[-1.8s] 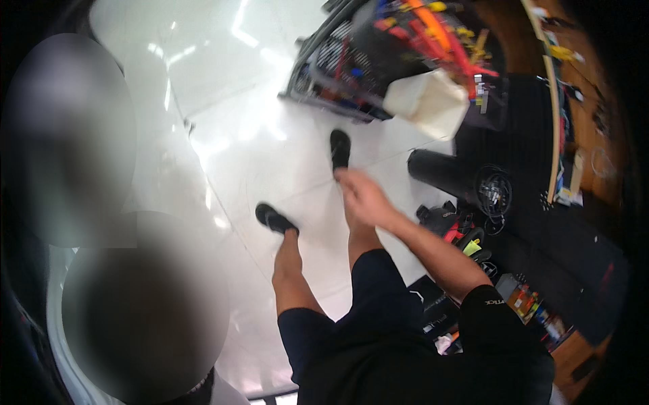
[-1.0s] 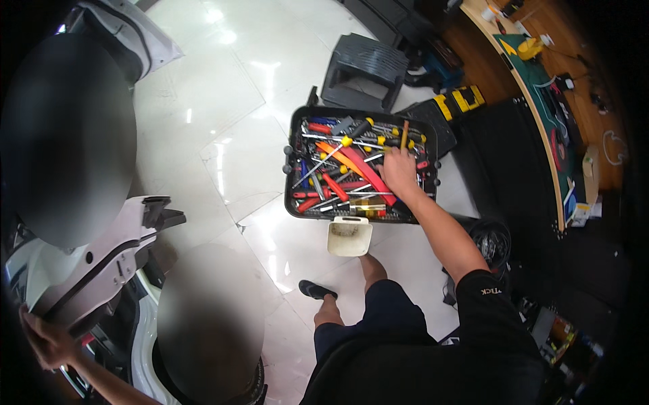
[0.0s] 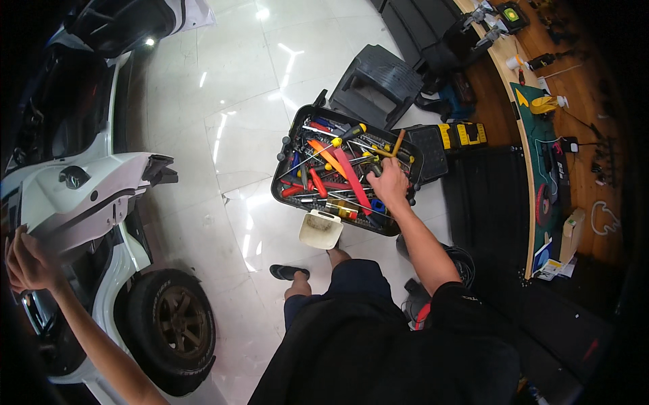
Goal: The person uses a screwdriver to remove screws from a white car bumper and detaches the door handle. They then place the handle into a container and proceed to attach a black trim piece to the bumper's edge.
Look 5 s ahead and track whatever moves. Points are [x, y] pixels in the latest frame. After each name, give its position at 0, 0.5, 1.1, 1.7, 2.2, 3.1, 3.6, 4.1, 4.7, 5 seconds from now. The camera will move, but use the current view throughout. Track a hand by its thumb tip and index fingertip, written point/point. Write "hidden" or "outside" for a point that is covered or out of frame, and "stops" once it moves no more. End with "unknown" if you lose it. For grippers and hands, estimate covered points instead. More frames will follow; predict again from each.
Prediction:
black and yellow screwdriver: [379, 172] [415, 195] [198, 245] [140, 218] [136, 220] [133, 214] [140, 204] [150, 199] [142, 204] [153, 215]
white car door: [81, 197] [76, 202] [69, 208] stops
right hand: [373, 175]/[384, 167] [433, 212]/[431, 198] [246, 259]/[239, 238] [167, 231]/[177, 216] [163, 241]/[167, 212] [140, 227]/[142, 229] [143, 220]/[156, 227] [162, 217]/[179, 208] [176, 225]/[150, 204] [169, 226]/[175, 215]

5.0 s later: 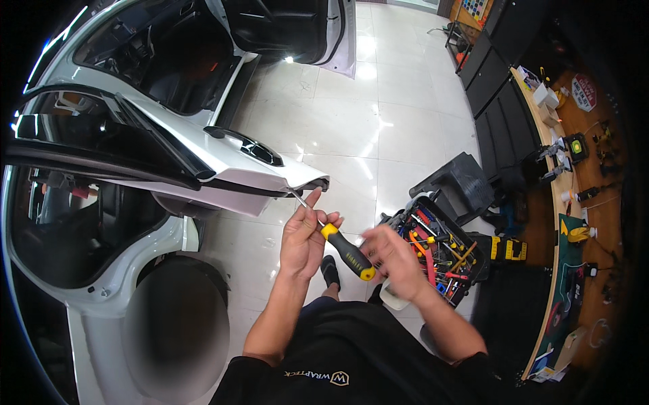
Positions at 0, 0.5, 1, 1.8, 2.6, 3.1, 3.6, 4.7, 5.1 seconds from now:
black and yellow screwdriver: [331, 233] [340, 236] [335, 239] [332, 244] [355, 264] [406, 252] hidden hidden hidden
white car door: [188, 157] [200, 161] [205, 161] [204, 155] [204, 155] [204, 155] [204, 155] [200, 153] [181, 167]
glossy black door handle: [234, 139] [234, 139] [234, 139] [234, 139] [234, 139] [234, 139] [234, 139] [234, 139] [220, 154]
small black handle end cap: [267, 156] [267, 156] [267, 156] [267, 152] [400, 216] [436, 251] [397, 268] hidden hidden
left hand: [309, 210]/[318, 192] [312, 214]/[323, 214] [306, 212]/[323, 200] [302, 214]/[313, 213] [332, 236]/[340, 236] [399, 237]/[398, 239] [385, 256]/[386, 260] [237, 201]/[220, 196] [217, 222]/[214, 217]
right hand: [364, 251]/[359, 243] [354, 269]/[366, 247] [370, 272]/[364, 250] [250, 155]/[265, 137] [415, 205]/[392, 206] [432, 253]/[439, 249] [433, 249]/[437, 240] [371, 188]/[368, 186] [228, 170]/[219, 146]

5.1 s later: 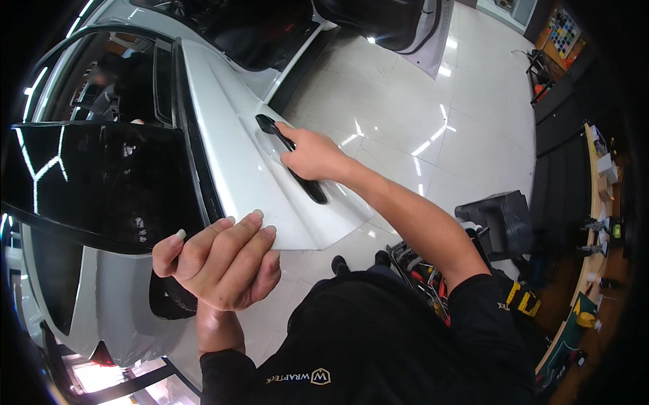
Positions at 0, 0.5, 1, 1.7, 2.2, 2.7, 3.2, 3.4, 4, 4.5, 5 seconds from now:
glossy black door handle: [283, 138] [283, 141] [285, 139] [287, 137] [285, 136] [290, 136] [291, 137] [291, 138] [296, 137] [289, 134] [292, 133]
left hand: [272, 244]/[268, 232] [267, 251]/[265, 237] [267, 256]/[265, 237] [263, 256]/[260, 236] [266, 261]/[261, 234] [267, 263]/[261, 234] [262, 256]/[257, 232] stops
right hand: [288, 156]/[283, 124] [292, 159]/[285, 127] [293, 156]/[283, 126] [294, 155]/[284, 123] [295, 155]/[282, 125] [292, 154]/[291, 131] [296, 167]/[298, 139] [296, 166]/[297, 146] [293, 162]/[295, 140] [292, 159]/[293, 138] [294, 156]/[299, 138]

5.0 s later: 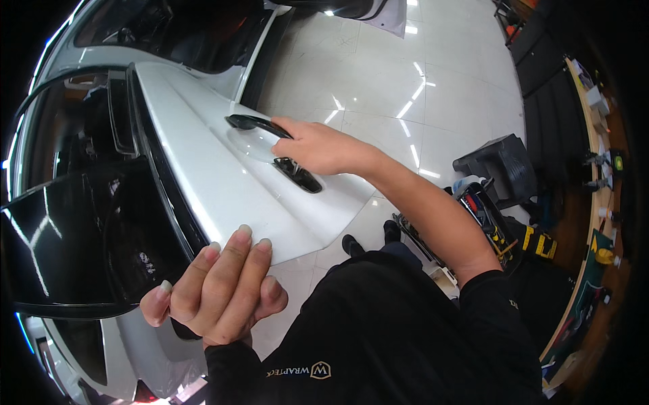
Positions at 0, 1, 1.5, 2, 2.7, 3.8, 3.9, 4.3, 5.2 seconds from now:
white car door: [208, 170] [213, 178] [212, 179] [212, 179] [168, 254] [204, 271] [204, 268] [200, 266] [195, 237]
glossy black door handle: [266, 126] [257, 134] [256, 132] [257, 135] [217, 209] [211, 221] [212, 208] [224, 178] [245, 152]
left hand: [266, 274]/[253, 245] [272, 291]/[257, 256] [270, 293]/[257, 252] [258, 306]/[252, 259] [174, 359]/[182, 346] [241, 335]/[235, 325] [241, 329]/[244, 320] [222, 330]/[241, 318] [243, 355]/[230, 351]
right hand: [274, 150]/[275, 128] [273, 154]/[271, 134] [277, 153]/[270, 131] [272, 152]/[260, 128] [207, 222]/[214, 197] [206, 230]/[212, 223] [210, 218]/[216, 216] [210, 188]/[206, 178] [256, 157]/[241, 160]

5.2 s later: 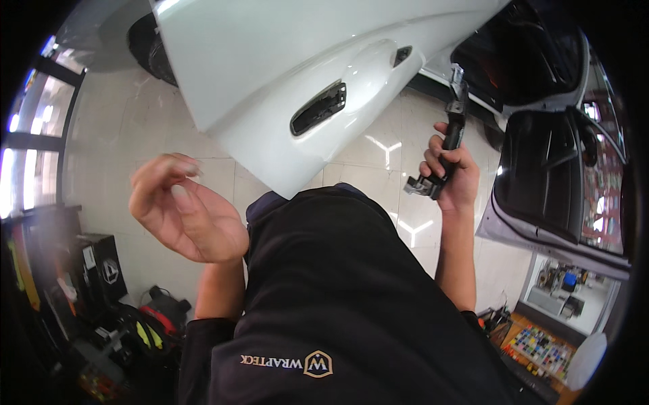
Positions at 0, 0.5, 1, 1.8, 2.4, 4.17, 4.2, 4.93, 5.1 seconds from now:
glossy black door handle: [450, 137] [476, 119] [458, 130] [456, 140] [439, 146] [439, 152] [439, 152] [390, 151] [387, 150]
black rubber handle gasket: [318, 109] [318, 109] [318, 109] [318, 109] [311, 104] [285, 145] [290, 149] [361, 254] [379, 275]
left hand: [182, 188]/[172, 148] [396, 139]/[334, 107] [387, 105]/[322, 100] [357, 96]/[317, 98] [335, 85]/[315, 95] [279, 142]/[279, 136] [281, 157]/[280, 151] [362, 245]/[348, 239] [374, 272]/[366, 271]
right hand: [447, 152]/[435, 124] [476, 124]/[462, 110] [459, 136]/[443, 125] [456, 148]/[443, 138] [441, 155]/[428, 147] [438, 164]/[429, 153] [438, 163]/[429, 153] [409, 157]/[389, 149] [400, 155]/[380, 151]

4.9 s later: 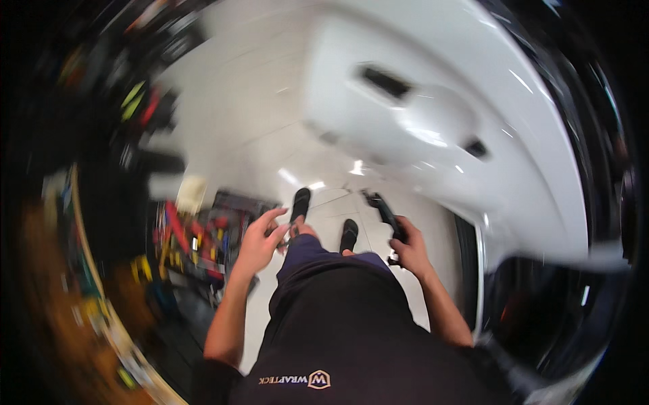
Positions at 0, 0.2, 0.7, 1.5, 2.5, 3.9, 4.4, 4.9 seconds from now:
glossy black door handle: [389, 221] [389, 218] [272, 232] [202, 199] [184, 199] [179, 190] stops
black rubber handle gasket: [278, 230] [266, 264] [201, 230] hidden hidden hidden hidden hidden
left hand: [287, 227]/[287, 213] [267, 258]/[264, 252] [203, 229]/[202, 224] [215, 283]/[216, 278] [197, 245]/[191, 251] [193, 196]/[185, 183] [196, 193]/[186, 188] [188, 196]/[180, 189]
right hand: [393, 243]/[391, 221] [391, 234]/[384, 215] [279, 245]/[272, 231] [194, 192]/[197, 195] [412, 248]/[409, 245] [482, 164]/[488, 162] [494, 158]/[501, 153] [487, 162]/[489, 157]

